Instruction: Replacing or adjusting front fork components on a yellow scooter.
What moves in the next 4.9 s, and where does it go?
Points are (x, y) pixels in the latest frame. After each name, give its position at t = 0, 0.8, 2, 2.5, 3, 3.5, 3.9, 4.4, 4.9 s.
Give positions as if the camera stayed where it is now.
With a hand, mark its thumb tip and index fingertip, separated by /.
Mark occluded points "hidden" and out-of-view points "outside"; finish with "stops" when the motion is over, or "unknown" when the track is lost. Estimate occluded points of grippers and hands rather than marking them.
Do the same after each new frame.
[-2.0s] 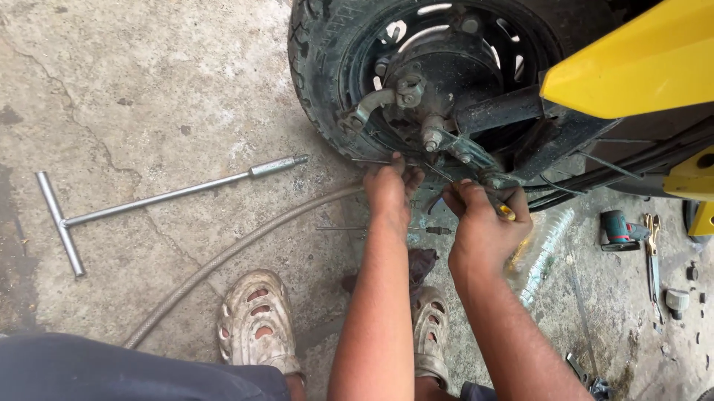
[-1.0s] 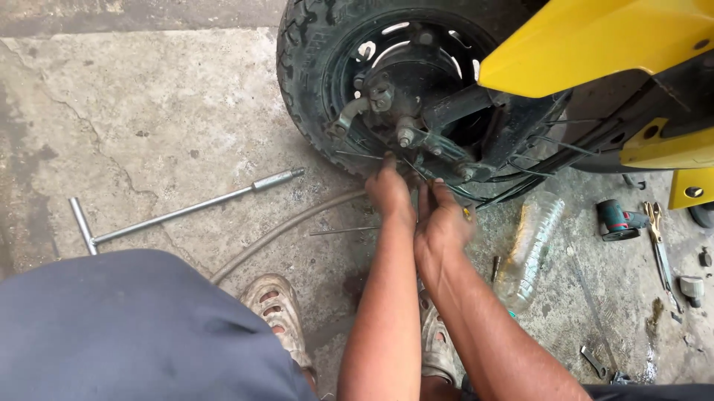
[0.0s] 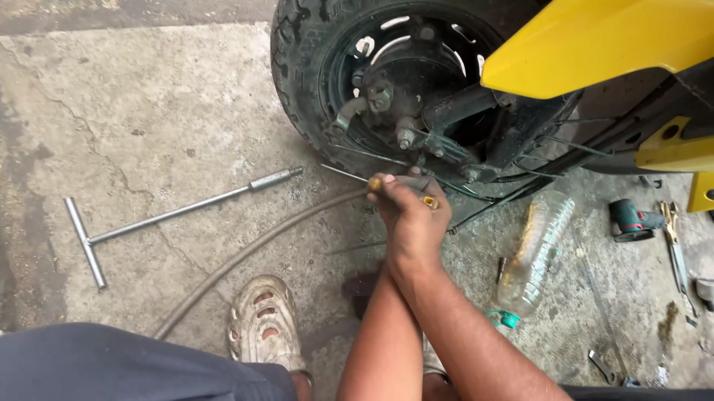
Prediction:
screwdriver with grey and yellow handle: (377, 184) (450, 165) (293, 216) stops
black brake cable with metal end: (448, 186) (440, 176) (447, 195) (436, 189) stops
left hand: (397, 166)/(404, 174) (408, 171)/(409, 177) (415, 177)/(404, 184) (313, 146)/(326, 146) (375, 152)/(376, 152) (376, 153)/(369, 158) (378, 156)/(377, 157) (397, 165)/(394, 180) (399, 169)/(396, 178)
right hand: (395, 182)/(400, 182) (463, 157)/(473, 163) (324, 228)/(324, 201) (428, 190)/(421, 181) (417, 197)/(421, 188) (419, 194)/(426, 198) (413, 194)/(421, 195) (416, 191)/(419, 182) (413, 190)/(417, 184)

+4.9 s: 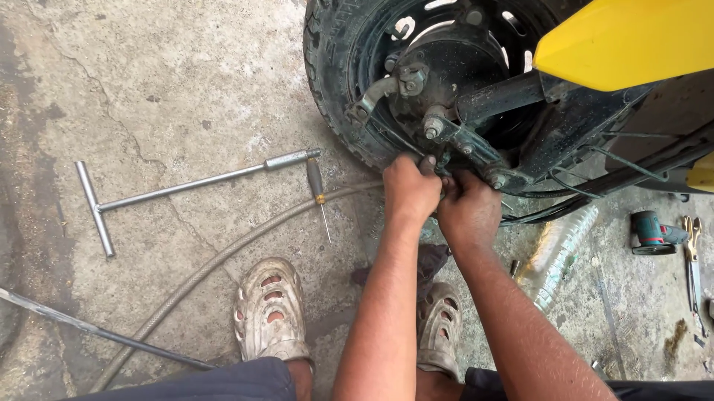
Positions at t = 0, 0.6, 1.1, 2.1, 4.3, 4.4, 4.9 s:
black brake cable with metal end: (469, 184) (464, 183) (470, 181) (464, 182) hidden hidden (483, 185)
left hand: (433, 157)/(427, 166) (428, 156)/(425, 164) (369, 139)/(381, 151) (430, 160)/(428, 158) (415, 128)/(407, 129) (382, 125)/(376, 124) (416, 145)/(414, 140)
right hand: (445, 180)/(449, 173) (447, 179)/(448, 170) (449, 176)/(453, 167) (447, 180)/(450, 171) (468, 182)/(462, 172) (500, 156)/(502, 155) (466, 189)/(470, 183)

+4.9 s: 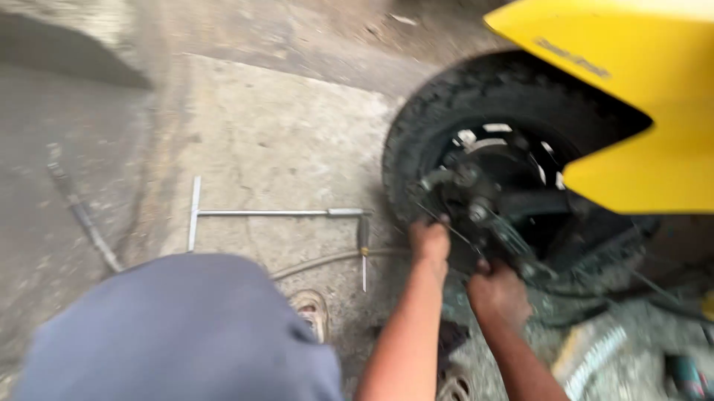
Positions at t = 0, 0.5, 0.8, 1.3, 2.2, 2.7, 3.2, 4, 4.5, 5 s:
black brake cable with metal end: (496, 267) (492, 258) (492, 257) (490, 257) (495, 267) (508, 289) (511, 291) (514, 294) (502, 268) (507, 270)
left hand: (444, 220)/(443, 216) (456, 204)/(451, 203) (453, 201)/(450, 204) (441, 208)/(437, 210) (459, 208)/(446, 220) (478, 246)/(472, 252) (423, 228)/(411, 231) (482, 254)/(476, 259) (468, 226)/(455, 222) (451, 214)/(442, 215)
right hand: (481, 265)/(485, 263) (481, 250)/(484, 257) (480, 247)/(484, 251) (480, 247)/(482, 252) (479, 257)/(481, 259) (489, 298)/(493, 299) (521, 324)/(520, 312) (506, 300)/(509, 299) (487, 258)/(490, 269) (495, 254)/(492, 266)

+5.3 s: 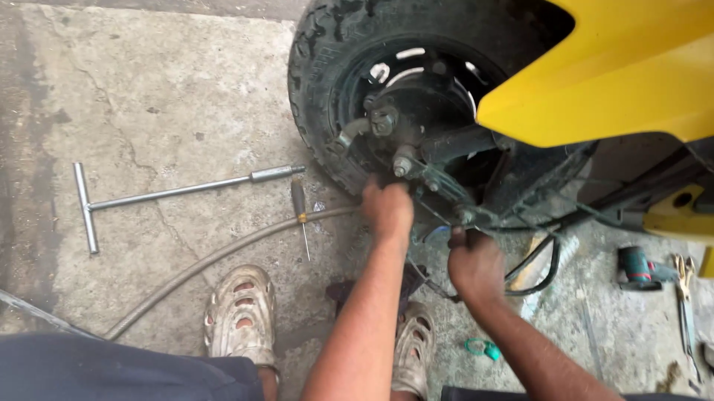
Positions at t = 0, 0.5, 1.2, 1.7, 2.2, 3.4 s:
black brake cable with metal end: (469, 242) (486, 245) (467, 264) (457, 239) (470, 251) (476, 246)
left hand: (392, 182)/(382, 173) (426, 199)/(432, 197) (430, 217)/(431, 218) (435, 212)/(435, 205) (394, 162)/(373, 165) (412, 132)/(383, 129)
right hand: (452, 224)/(450, 240) (473, 233)/(471, 252) (448, 256)/(456, 273) (450, 244)/(447, 225) (429, 225)/(438, 217) (398, 322)/(410, 283)

